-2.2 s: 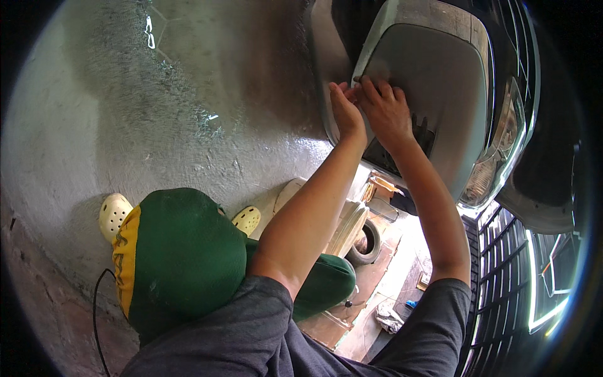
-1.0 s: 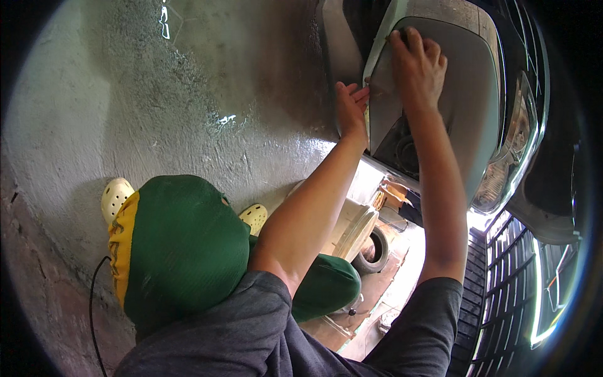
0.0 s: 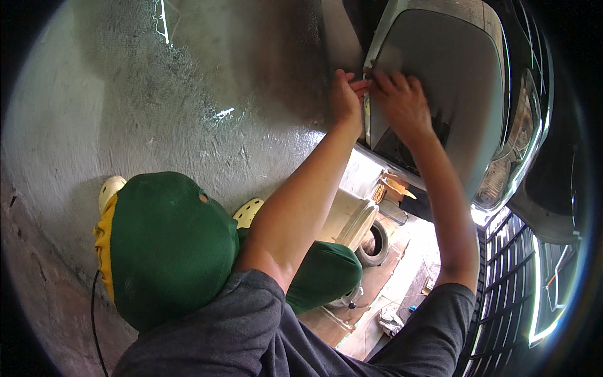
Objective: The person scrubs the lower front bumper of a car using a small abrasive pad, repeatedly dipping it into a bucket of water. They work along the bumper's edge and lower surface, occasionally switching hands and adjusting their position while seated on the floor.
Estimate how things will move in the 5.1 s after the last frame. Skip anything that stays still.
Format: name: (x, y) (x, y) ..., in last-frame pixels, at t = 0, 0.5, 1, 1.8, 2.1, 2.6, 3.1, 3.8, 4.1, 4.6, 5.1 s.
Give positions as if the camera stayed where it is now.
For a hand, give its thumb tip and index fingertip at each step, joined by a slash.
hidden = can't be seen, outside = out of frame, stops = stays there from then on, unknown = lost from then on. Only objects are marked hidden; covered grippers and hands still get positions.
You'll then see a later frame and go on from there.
black sandpaper sheet: (380, 77) (389, 45) (385, 81) (406, 53) (409, 41) (410, 47) (385, 75) (393, 39) (406, 16) (399, 20) (379, 71)
left hand: (336, 69)/(353, 73) (330, 65)/(349, 68) (338, 66)/(353, 71) (337, 64)/(351, 67) (348, 40)/(367, 42) (348, 28)/(376, 37) (344, 38)/(371, 47) (334, 49)/(357, 60) (321, 23)/(347, 27) (323, 20)/(348, 25) (324, 20)/(340, 25)
right hand: (386, 99)/(373, 82) (394, 69)/(382, 46) (396, 97)/(383, 77) (405, 78)/(399, 59) (406, 61)/(402, 44) (409, 67)/(405, 50) (383, 91)/(376, 74) (393, 58)/(388, 40) (404, 43)/(396, 23) (401, 40)/(394, 22) (383, 88)/(371, 74)

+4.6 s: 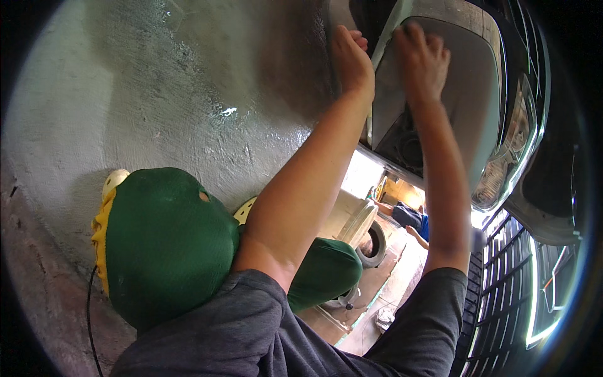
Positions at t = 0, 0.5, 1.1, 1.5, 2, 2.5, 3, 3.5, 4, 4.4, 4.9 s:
black sandpaper sheet: (405, 31) (384, 78) (374, 174) (367, 246) (356, 225) (348, 210) (318, 140) (287, 123) (279, 112) (288, 122) (289, 127)
left hand: (335, 28)/(357, 33) (336, 27)/(350, 33) (446, 34)/outside (425, 71)/(412, 32) (385, 96)/(373, 63) (358, 97)/(351, 78) (311, 102)/(320, 115) (287, 117)/(282, 110) (279, 109)/(279, 98) (294, 123)/(294, 111) (297, 128)/(299, 118)
right hand: (406, 50)/(400, 33) (387, 95)/(376, 81) (370, 184)/(371, 174) (363, 245)/(371, 241) (317, 203)/(317, 202) (351, 202)/(346, 197) (320, 143)/(321, 129) (297, 121)/(295, 109) (302, 128)/(304, 114) (290, 129)/(300, 113) (292, 128)/(300, 115)

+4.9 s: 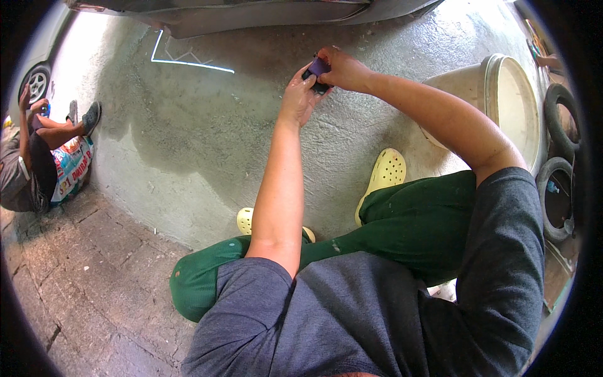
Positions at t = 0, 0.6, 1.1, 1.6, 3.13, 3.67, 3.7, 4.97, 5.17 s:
black sandpaper sheet: (317, 77) (314, 68) (314, 60) (209, 14) hidden outside outside outside outside
small purple sanding block: (318, 68) (312, 74) (314, 60) (208, 16) hidden hidden hidden hidden hidden
left hand: (315, 73)/(315, 62) (300, 70)/(300, 62) (303, 47)/(313, 47) (219, 1)/(195, 11) outside outside outside outside outside
right hand: (318, 77)/(318, 57) (315, 70)/(314, 57) (325, 65)/(318, 59) (439, 57)/(430, 40) (448, 72)/(448, 60) stops

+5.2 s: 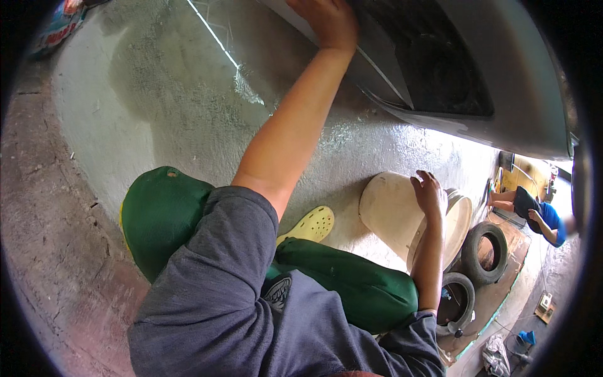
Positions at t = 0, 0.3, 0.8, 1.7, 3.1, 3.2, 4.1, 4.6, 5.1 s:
black sandpaper sheet: (336, 12) (333, 8) (329, 1) (328, 2) (336, 14) (336, 14) (338, 13) (355, 80) (397, 156)
left hand: outside outside (341, 4)/outside (347, 11)/outside (347, 8)/outside outside (347, 3)/outside (364, 83)/(355, 68) (399, 138)/(391, 140)
right hand: (414, 179)/(419, 174) (414, 178)/(419, 172) (412, 179)/(418, 173) (414, 178)/(419, 173) (414, 180)/(419, 174) (414, 180)/(419, 173) (413, 180)/(418, 173) (405, 173)/(410, 159) (392, 169)/(406, 144)

